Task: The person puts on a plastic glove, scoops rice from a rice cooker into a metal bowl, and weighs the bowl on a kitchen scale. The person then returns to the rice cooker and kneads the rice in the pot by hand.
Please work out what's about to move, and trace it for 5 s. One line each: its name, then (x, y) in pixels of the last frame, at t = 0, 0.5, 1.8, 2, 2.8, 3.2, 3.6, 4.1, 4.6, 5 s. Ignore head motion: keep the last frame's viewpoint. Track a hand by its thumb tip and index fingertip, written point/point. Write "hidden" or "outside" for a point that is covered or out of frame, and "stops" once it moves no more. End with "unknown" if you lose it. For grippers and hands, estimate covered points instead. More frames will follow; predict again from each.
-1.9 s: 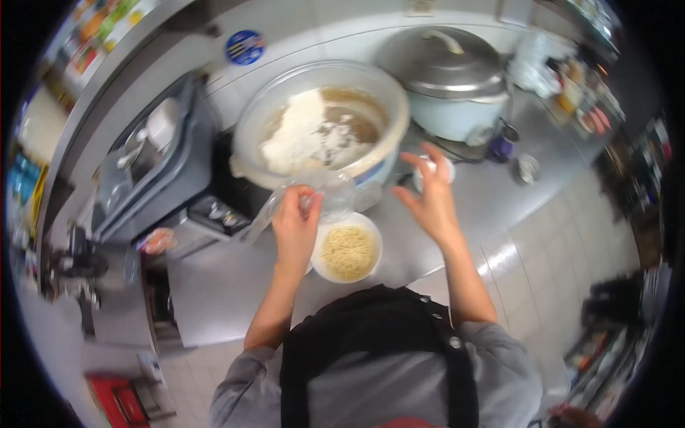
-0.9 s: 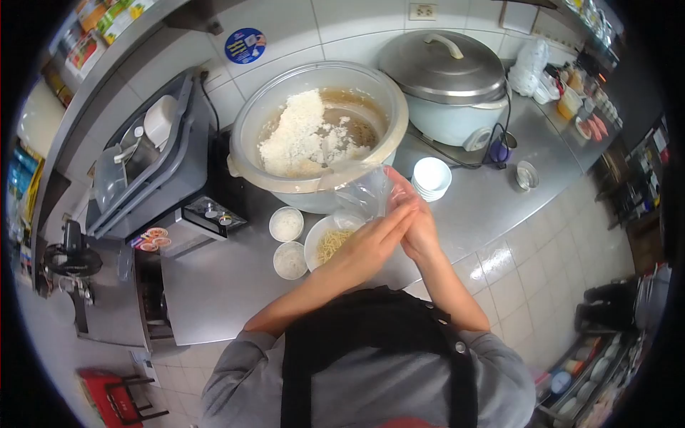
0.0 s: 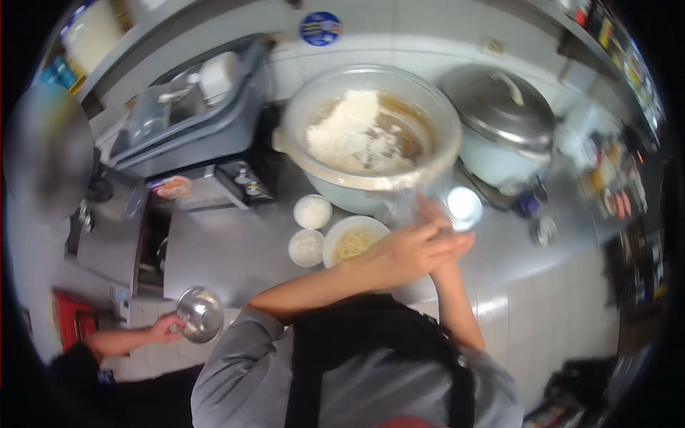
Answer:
stainless steel bowl: (199, 315) (199, 315) (263, 235) (267, 243) (327, 55) (347, 54) (337, 61) stops
left hand: (436, 258)/(467, 241) (426, 312)/(439, 306) (242, 229)/(232, 220) (243, 241)/(237, 239) (304, 91)/(312, 92) (334, 80)/(338, 90) (328, 82)/(328, 92) stops
right hand: (415, 217)/(417, 196) (427, 218)/(395, 169) (354, 172)/(340, 147) (356, 151)/(351, 141) (381, 124)/(376, 113) (379, 177)/(353, 174) (368, 150)/(362, 138) (385, 124)/(388, 119) (399, 170)/(370, 165) (377, 137)/(376, 126)

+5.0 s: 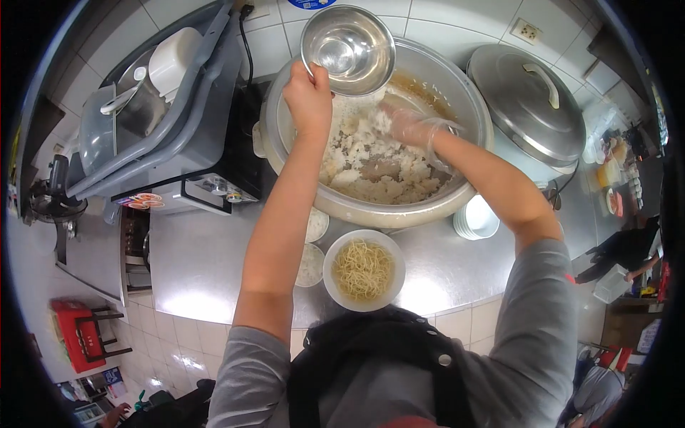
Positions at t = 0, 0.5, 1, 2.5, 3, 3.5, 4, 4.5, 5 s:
stainless steel bowl: (348, 50) (345, 47) (343, 47) (383, 88) (381, 77) (383, 81) (350, 65) (351, 67) (379, 84)
left hand: (317, 61)/(316, 75) (315, 59)/(314, 71) (313, 61)/(312, 69) (352, 85)/(357, 91) (347, 76)/(350, 84) (349, 79)/(353, 87) (323, 72)/(327, 78) (323, 72)/(326, 79) (348, 79)/(351, 88)
right hand: (382, 130)/(380, 114) (379, 114)/(394, 118) (364, 166)/(342, 130) (374, 69)/(369, 47) (386, 53)/(380, 44) (377, 57)/(379, 43) (422, 188)/(402, 166) (389, 121)/(391, 106) (374, 53)/(386, 58)

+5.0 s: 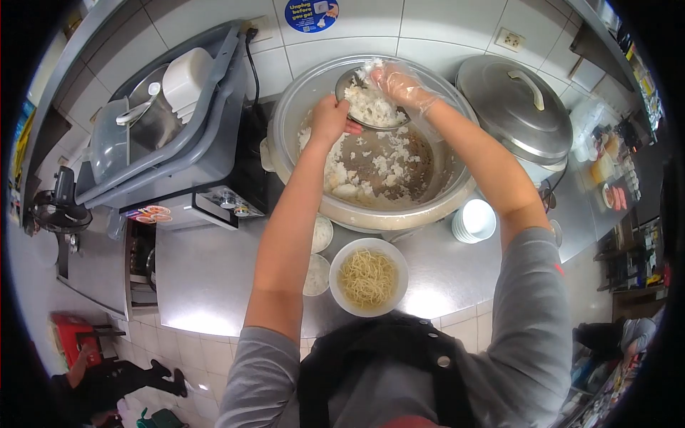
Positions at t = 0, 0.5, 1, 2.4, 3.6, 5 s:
stainless steel bowl: (375, 101) (373, 99) (375, 97) (357, 76) (350, 78) (340, 145)
left hand: (347, 97)/(350, 105) (345, 97)/(349, 104) (346, 96)/(346, 104) (328, 86)/(333, 94) (322, 86)/(327, 91) (297, 168)/(306, 175)
right hand: (370, 72)/(380, 76) (370, 85)/(363, 62) (373, 68)/(366, 64) (376, 90)/(379, 72) (412, 205)/(405, 197) (350, 147)/(335, 129)

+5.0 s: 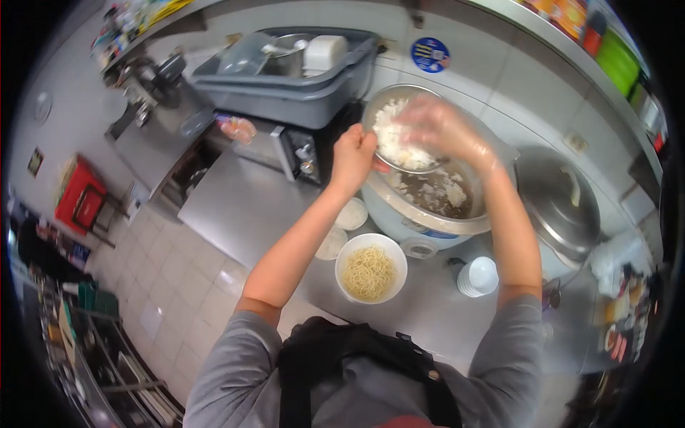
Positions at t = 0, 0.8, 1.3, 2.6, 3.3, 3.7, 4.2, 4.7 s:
stainless steel bowl: (405, 129) (154, 389) outside hidden hidden hidden hidden hidden
left hand: (373, 130)/(376, 139) (156, 403)/(162, 400) outside unknown
right hand: (409, 126)/(406, 115) (130, 379)/(126, 374) (123, 370)/(129, 370) unknown

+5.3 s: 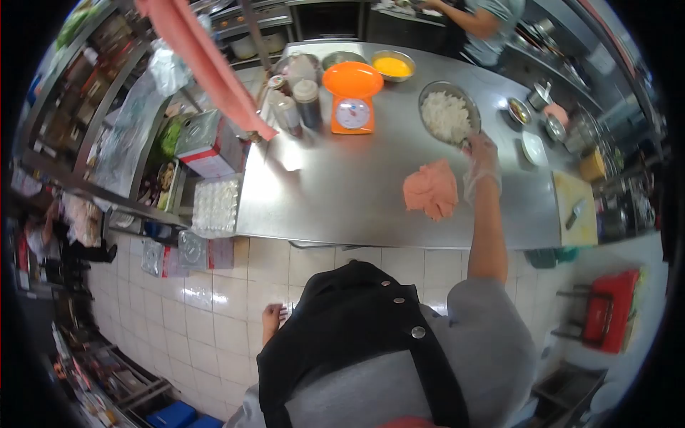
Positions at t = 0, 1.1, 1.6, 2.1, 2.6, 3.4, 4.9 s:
stainless steel bowl: (448, 113) (453, 272) (443, 275) (441, 259) (455, 283) (463, 353) (483, 47)
left hand: (280, 302)/(282, 304) (440, 253)/(440, 257) (448, 260)/(445, 266) (459, 256)/(453, 266) (470, 267)/(466, 281) (474, 295)/(471, 302) (466, 66)/(472, 74)
right hand: (470, 130)/(469, 125) (465, 277)/(479, 272) (441, 279)/(463, 283) (444, 246)/(459, 259) outside (300, 422)/(309, 419) (494, 55)/(494, 54)

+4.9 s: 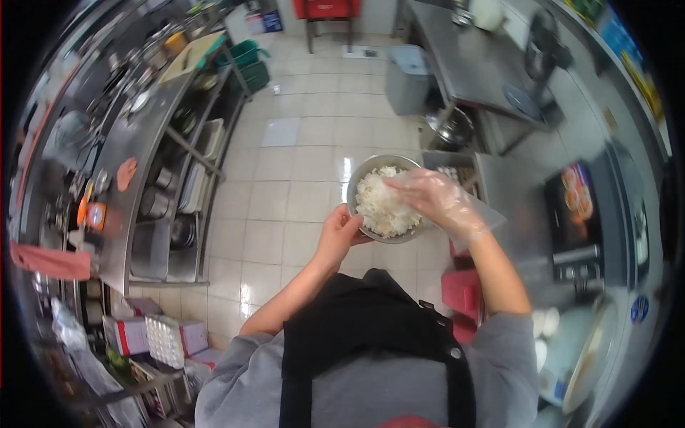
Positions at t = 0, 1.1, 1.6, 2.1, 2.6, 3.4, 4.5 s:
stainless steel bowl: (389, 199) (61, 185) (53, 200) (45, 194) (45, 194) (70, 141) (108, 100)
left hand: (362, 213)/(367, 206) (66, 202)/(67, 201) (56, 211)/(58, 215) (88, 142)/(85, 143) (59, 186)/(64, 187) (66, 156)/(66, 153) (105, 107)/(107, 111)
right hand: (407, 192)/(394, 181) (150, 77)/(139, 87) (139, 81)/(132, 87) (77, 119)/(80, 126) (83, 108)/(87, 110) (68, 136)/(66, 134) (147, 83)/(148, 86)

